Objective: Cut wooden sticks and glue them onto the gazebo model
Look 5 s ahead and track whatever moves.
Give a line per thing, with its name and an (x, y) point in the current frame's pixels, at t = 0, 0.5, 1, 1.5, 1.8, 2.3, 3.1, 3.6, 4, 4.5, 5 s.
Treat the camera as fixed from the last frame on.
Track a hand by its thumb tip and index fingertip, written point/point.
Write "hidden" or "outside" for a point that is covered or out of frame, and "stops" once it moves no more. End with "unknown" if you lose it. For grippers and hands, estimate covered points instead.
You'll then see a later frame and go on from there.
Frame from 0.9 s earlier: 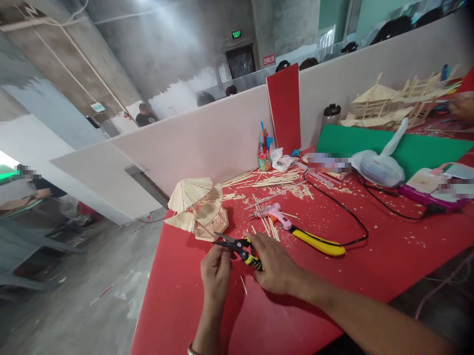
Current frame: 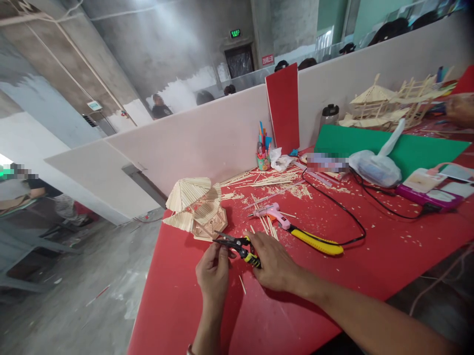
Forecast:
black and yellow pliers: (242, 248) (242, 250) (243, 251) (242, 252) (244, 252) (247, 243) (242, 259) (245, 257) (246, 257) (241, 259) (242, 270)
thin wooden stick: (210, 236) (211, 236) (211, 235) (210, 236) (211, 234) (208, 233) (212, 240) (213, 244) (219, 244) (222, 242) (218, 242)
left hand: (225, 246)/(230, 250) (226, 247)/(232, 252) (225, 247)/(229, 245) (224, 249)/(231, 251) (226, 248)/(229, 246) (218, 244)/(214, 241) (217, 244)/(216, 241) (218, 246)/(217, 247) (225, 243)/(223, 244) (224, 241)/(224, 243) (221, 242)/(221, 246)
right hand: (256, 267)/(244, 235) (257, 267)/(244, 238) (253, 265)/(245, 251) (255, 268)/(243, 245) (256, 265)/(248, 255) (256, 257)/(251, 230) (251, 269)/(247, 244) (255, 267)/(253, 243) (250, 265)/(252, 241) (245, 253)/(241, 248) (248, 220)/(245, 222)

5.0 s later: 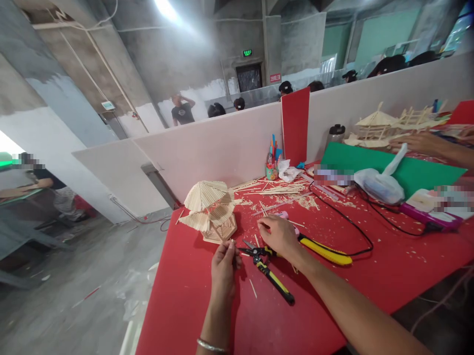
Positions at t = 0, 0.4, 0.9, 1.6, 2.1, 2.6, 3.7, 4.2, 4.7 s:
yellow utility knife: (323, 251) (323, 251) (323, 251) (323, 251) (323, 251) (341, 252) (268, 234) (268, 242) (269, 241)
thin wooden stick: (232, 243) (240, 247) (244, 245) (245, 242) (239, 245) (237, 244) (242, 244) stops
left hand: (236, 242)/(234, 247) (244, 243)/(244, 248) (251, 245)/(250, 249) (247, 245)/(248, 251) (242, 244)/(241, 249) (241, 243)/(239, 247) (244, 244)/(243, 243) stops
right hand: (260, 224)/(256, 226) (245, 243)/(243, 245) (245, 241)/(244, 245) (248, 236)/(246, 243) (287, 214)/(285, 217) (285, 216)/(286, 216) (268, 241)/(258, 232) (265, 247)/(256, 238) (265, 248)/(257, 238)

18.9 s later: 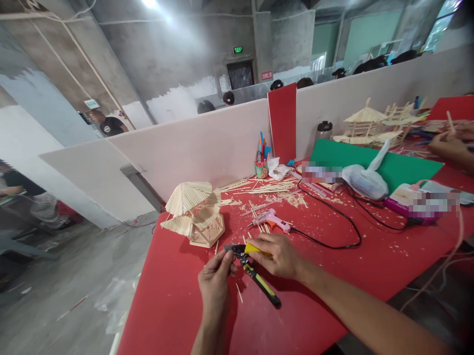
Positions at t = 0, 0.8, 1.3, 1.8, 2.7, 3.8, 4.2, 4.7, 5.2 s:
yellow utility knife: (252, 248) (252, 249) (252, 248) (252, 247) (257, 239) (253, 245) (256, 237) (252, 248) (251, 248)
left hand: (234, 252)/(233, 250) (234, 251)/(235, 251) (233, 252)/(234, 252) (233, 251)/(233, 250) (228, 250)/(226, 244) (234, 253)/(231, 250) (230, 251)/(227, 246) (234, 253)/(230, 249) (234, 253)/(231, 251)
right hand: (251, 255)/(244, 245) (252, 255)/(245, 248) (252, 255)/(244, 245) (252, 254)/(245, 243) (258, 243)/(250, 232) (252, 252)/(247, 239) (258, 241)/(252, 229) (251, 255)/(245, 242) (251, 256)/(245, 243)

